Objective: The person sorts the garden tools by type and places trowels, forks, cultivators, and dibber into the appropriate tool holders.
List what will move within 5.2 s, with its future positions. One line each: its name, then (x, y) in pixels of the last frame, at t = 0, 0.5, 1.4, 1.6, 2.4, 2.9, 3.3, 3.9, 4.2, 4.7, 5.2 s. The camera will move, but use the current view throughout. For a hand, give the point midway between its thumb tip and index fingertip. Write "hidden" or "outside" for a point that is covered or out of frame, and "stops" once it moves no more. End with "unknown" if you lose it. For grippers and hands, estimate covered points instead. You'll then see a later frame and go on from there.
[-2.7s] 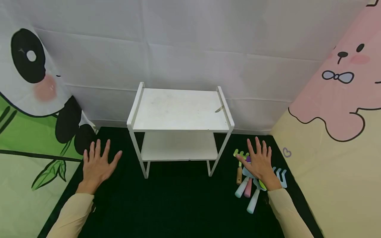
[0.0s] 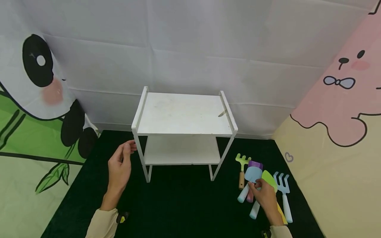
light blue shovel: (250, 182) (249, 183) (252, 185) (252, 185) (252, 186) (252, 185) (251, 182) (250, 179) (248, 179) (246, 178) (240, 176)
left hand: (127, 143) (135, 145) stops
right hand: (246, 183) (241, 187) (245, 188) (246, 188) (246, 189) (246, 189) (245, 187) (244, 186) (242, 187) (240, 188) (236, 186)

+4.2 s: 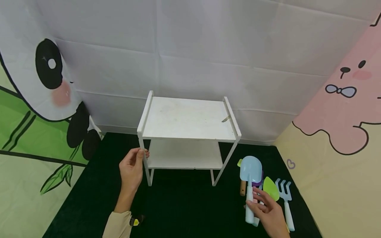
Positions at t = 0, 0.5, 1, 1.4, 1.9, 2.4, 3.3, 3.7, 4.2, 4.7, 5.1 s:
light blue shovel: (250, 184) (248, 183) (242, 181) (234, 175) (225, 163) (217, 149) (201, 128) (193, 122) (185, 120) (179, 118) (173, 117)
right hand: (244, 193) (242, 193) (238, 192) (231, 185) (224, 172) (215, 158) (198, 137) (188, 129) (180, 124) (173, 122) (168, 120)

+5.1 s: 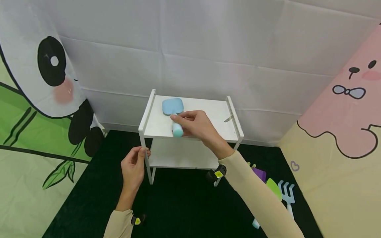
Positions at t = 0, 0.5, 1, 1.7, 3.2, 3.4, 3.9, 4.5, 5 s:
light blue shovel: (174, 116) (170, 114) (168, 111) stops
right hand: (169, 119) (165, 116) (162, 112) (164, 111) (184, 127) (186, 131) (191, 142) (202, 154) (209, 162)

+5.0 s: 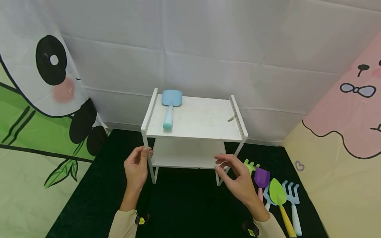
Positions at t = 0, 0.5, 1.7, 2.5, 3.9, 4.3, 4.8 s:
right hand: (212, 162) (220, 171) (239, 185) (250, 195) (257, 200) (255, 198) (254, 199)

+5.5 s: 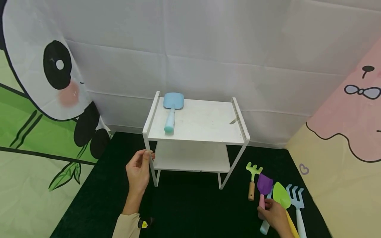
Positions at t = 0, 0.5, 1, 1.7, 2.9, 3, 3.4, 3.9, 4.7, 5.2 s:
purple shovel with pink handle: (263, 195) (261, 198) (261, 199) (262, 198) (262, 193) (261, 193) (259, 192) (254, 187) (239, 174) (230, 161)
right hand: (256, 205) (254, 206) (255, 207) (254, 208) (254, 207) (254, 206) (253, 206) (248, 202) (237, 194) (231, 180)

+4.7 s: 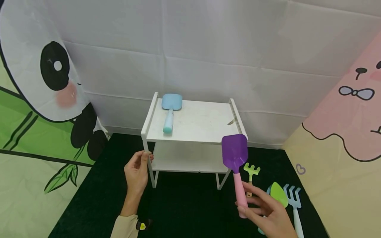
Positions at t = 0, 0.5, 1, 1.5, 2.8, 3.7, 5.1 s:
purple shovel with pink handle: (237, 174) (229, 161) (222, 150) (216, 137) (205, 121) (201, 116) (198, 115)
right hand: (235, 194) (229, 180) (222, 169) (216, 154) (204, 130) (196, 122) (199, 123)

